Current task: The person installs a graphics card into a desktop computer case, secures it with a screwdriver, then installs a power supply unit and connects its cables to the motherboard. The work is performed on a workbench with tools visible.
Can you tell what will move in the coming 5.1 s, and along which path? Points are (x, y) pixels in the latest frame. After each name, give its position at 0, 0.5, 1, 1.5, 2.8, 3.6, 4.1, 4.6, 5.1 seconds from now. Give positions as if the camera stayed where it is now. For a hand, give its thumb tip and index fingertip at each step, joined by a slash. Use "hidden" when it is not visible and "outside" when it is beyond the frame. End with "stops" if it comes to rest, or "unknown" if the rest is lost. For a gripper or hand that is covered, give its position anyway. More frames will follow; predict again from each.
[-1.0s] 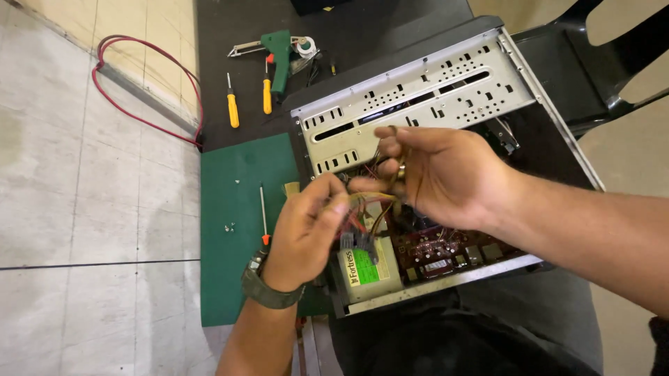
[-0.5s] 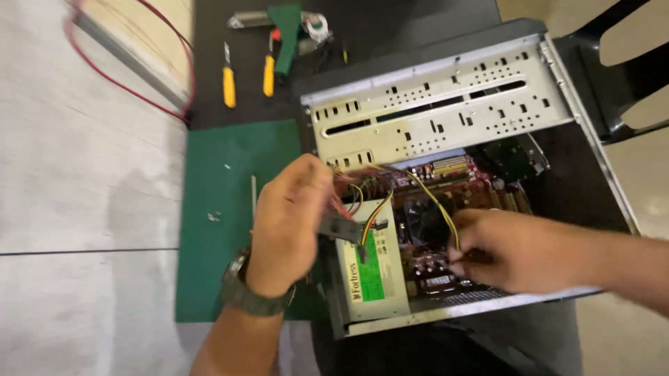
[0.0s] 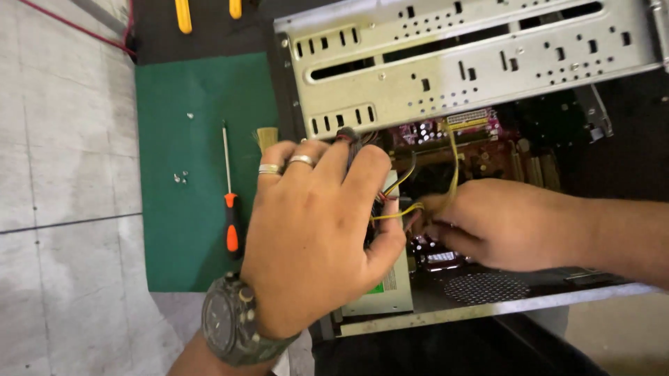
bundle of multicolored power supply cables: (374, 188) (367, 193) (372, 201) (373, 203) (375, 200) (373, 194) (361, 210) (355, 209) (448, 149)
yellow and black CPU power cable: (455, 172) (450, 179) (425, 189) (423, 186) (417, 181) (412, 184) (421, 185) (421, 185) hidden
left hand: (389, 204)/(374, 180) (371, 217)/(359, 188) (372, 211)/(354, 195) (377, 209)/(358, 197) (376, 204)/(362, 197) (380, 201)/(358, 192) (353, 217)/(343, 211) (320, 184)/(337, 185) (431, 91)/(470, 91)
right hand: (435, 238)/(429, 240) (433, 229)/(437, 232) (434, 244)/(431, 242) (417, 233)/(429, 234) (420, 240)/(434, 231) (439, 214)/(445, 232) (440, 235)/(440, 236) (469, 181)/(451, 162) (456, 234)/(440, 211)

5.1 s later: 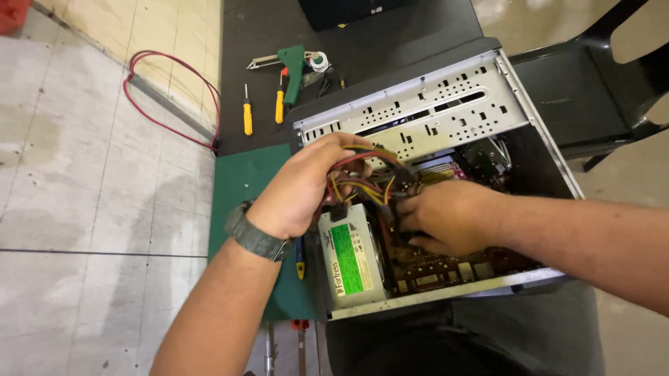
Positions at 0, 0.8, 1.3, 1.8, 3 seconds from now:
bundle of multicolored power supply cables: (364, 178) (412, 169) (396, 182) (379, 186) (410, 214)
left hand: (346, 150)/(370, 149) (403, 142)/(412, 152) (389, 146)/(400, 164) (382, 153)/(383, 178) (388, 168)/(420, 179)
right hand: (411, 246)/(405, 234) (418, 255)/(418, 244) (405, 257)/(408, 235) (409, 254)/(392, 223) (439, 213)/(426, 196)

